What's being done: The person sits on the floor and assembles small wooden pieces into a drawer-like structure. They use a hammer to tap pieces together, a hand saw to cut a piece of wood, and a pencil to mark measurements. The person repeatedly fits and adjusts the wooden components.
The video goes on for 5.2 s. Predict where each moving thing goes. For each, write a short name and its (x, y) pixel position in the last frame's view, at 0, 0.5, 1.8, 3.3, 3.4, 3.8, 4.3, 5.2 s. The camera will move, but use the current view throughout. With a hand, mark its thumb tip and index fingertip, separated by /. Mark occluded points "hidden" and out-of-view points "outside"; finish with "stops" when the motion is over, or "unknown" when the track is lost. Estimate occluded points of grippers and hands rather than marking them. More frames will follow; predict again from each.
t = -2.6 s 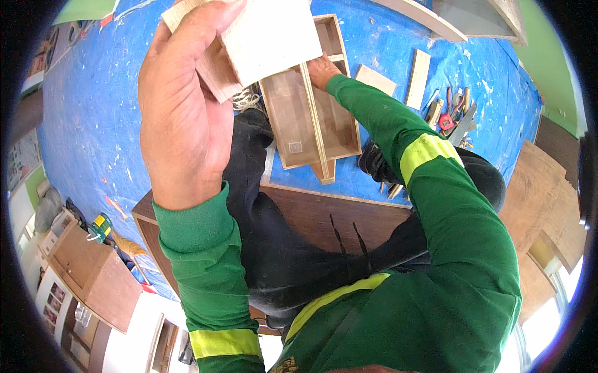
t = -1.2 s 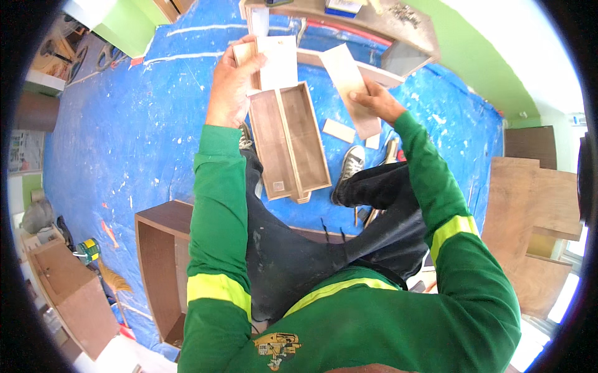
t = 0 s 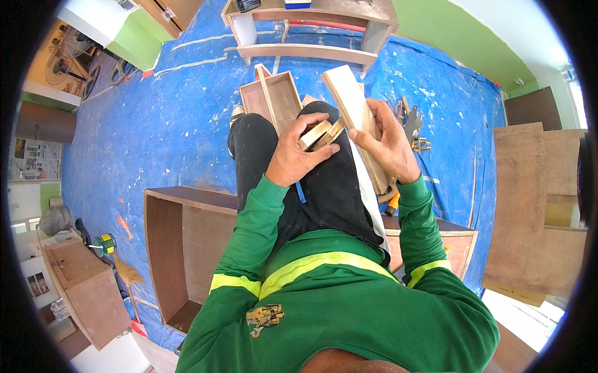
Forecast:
long plywood strip: (356, 126) (352, 130) (311, 105) (222, 141) (222, 142) (273, 136) (293, 140) (308, 132)
small square plywood block: (329, 136) (285, 148) (306, 127) (223, 173) (224, 172) (274, 169) (290, 170) (293, 163)
small square plywood block: (314, 134) (253, 154) (258, 164) (265, 174) (265, 172) (308, 147) (324, 152) (335, 148)
left hand: (337, 150)/(327, 118) (283, 150)/(266, 127) (316, 129)/(300, 121) (203, 150)/(211, 144) (204, 151)/(211, 145) (254, 144)/(263, 140) (282, 140)/(287, 143) (281, 135)/(293, 135)
right hand: (352, 134)/(362, 107) (364, 111)/(334, 109) (326, 131)/(324, 91) (260, 188)/(277, 153) (261, 185)/(276, 156) (310, 158)/(317, 140) (325, 158)/(341, 109) (338, 157)/(346, 115)

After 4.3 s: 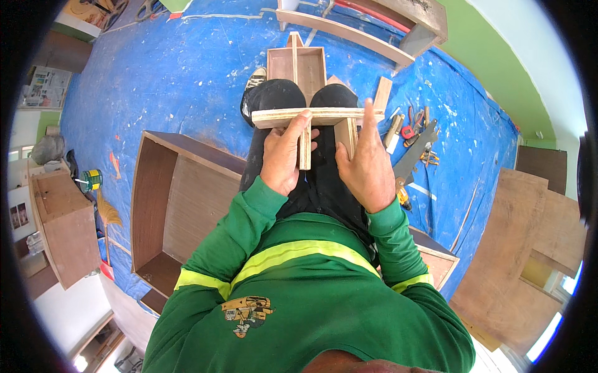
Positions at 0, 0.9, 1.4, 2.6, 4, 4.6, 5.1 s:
long plywood strip: (318, 117) (334, 114) (335, 114) (311, 92) (325, 90) stops
small square plywood block: (306, 146) (309, 140) (308, 143) (295, 113) (303, 107) (298, 107) (305, 112)
small square plywood block: (347, 138) (358, 138) (361, 139) (331, 104) (339, 108) stops
left hand: (307, 113)/(308, 118) (306, 108)/(316, 111) (310, 110)/(320, 112) (295, 92)/(297, 94) (298, 88)/(306, 94) (303, 88)/(306, 91) (302, 85)/(305, 91)
right hand: (345, 144)/(377, 101) (358, 148)/(378, 109) (361, 148)/(381, 110) (329, 112)/(342, 89) (342, 114)/(351, 91) stops

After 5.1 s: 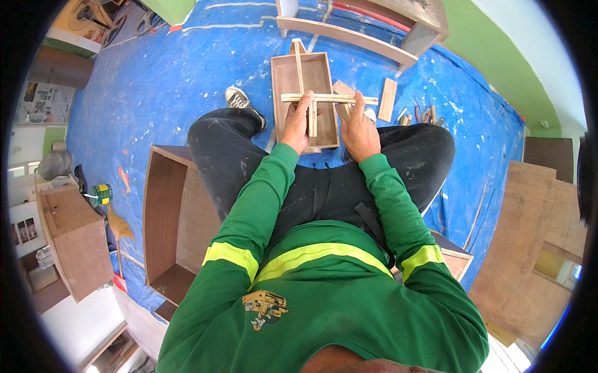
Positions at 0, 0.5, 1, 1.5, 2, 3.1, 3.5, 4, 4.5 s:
right hand: (346, 121)/(360, 93) (336, 115)/(348, 101) (328, 110)/(330, 109) (326, 112)/(334, 109) (329, 111)/(334, 106) (331, 112)/(331, 105) stops

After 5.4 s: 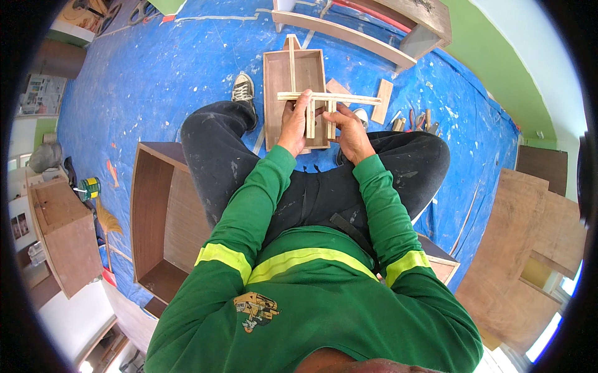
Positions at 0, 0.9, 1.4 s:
long plywood strip: (330, 97) (300, 81) (382, 82)
small square plywood block: (310, 119) (288, 106) hidden
small square plywood block: (332, 119) (331, 117) (390, 116)
left hand: (306, 90)/(307, 92) (275, 82)/(284, 85) (363, 68)/(358, 71)
right hand: (327, 113)/(326, 104) (345, 106)/(319, 102) (400, 111)/(388, 100)

